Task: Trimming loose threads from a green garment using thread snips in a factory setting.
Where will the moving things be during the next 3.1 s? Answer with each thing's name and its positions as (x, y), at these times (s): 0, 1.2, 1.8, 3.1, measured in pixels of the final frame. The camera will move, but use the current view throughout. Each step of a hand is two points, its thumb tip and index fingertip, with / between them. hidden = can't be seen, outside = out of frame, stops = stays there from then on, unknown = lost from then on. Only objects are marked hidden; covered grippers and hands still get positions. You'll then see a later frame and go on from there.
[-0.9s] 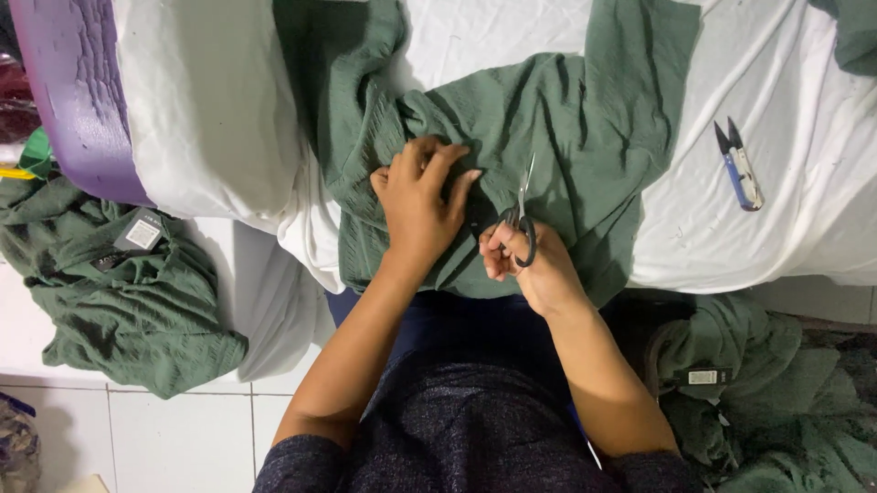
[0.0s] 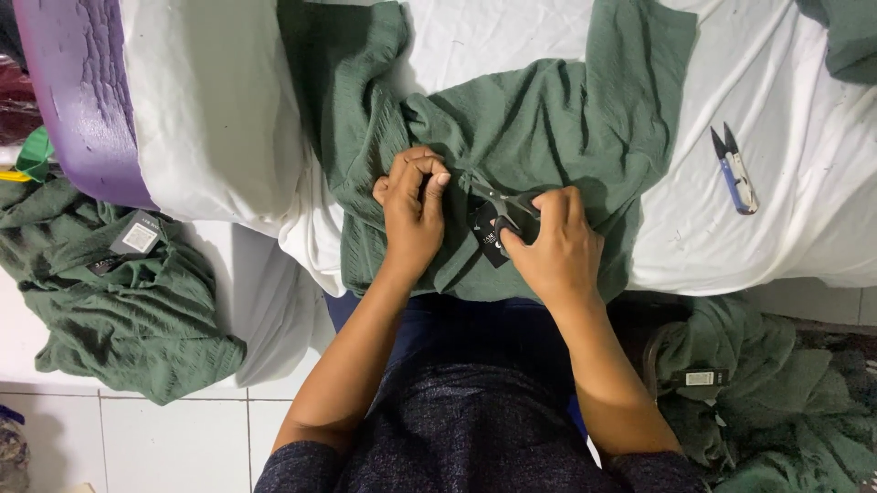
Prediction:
black-handled scissors: (504, 207) (491, 200) (524, 203) (520, 208)
left hand: (444, 168)/(444, 176) (447, 182)/(450, 192) (434, 238)/(428, 264) (442, 172)/(445, 167)
right hand: (510, 232)/(541, 209) (502, 205)/(525, 212) (519, 202)/(540, 209) (505, 202)/(538, 218)

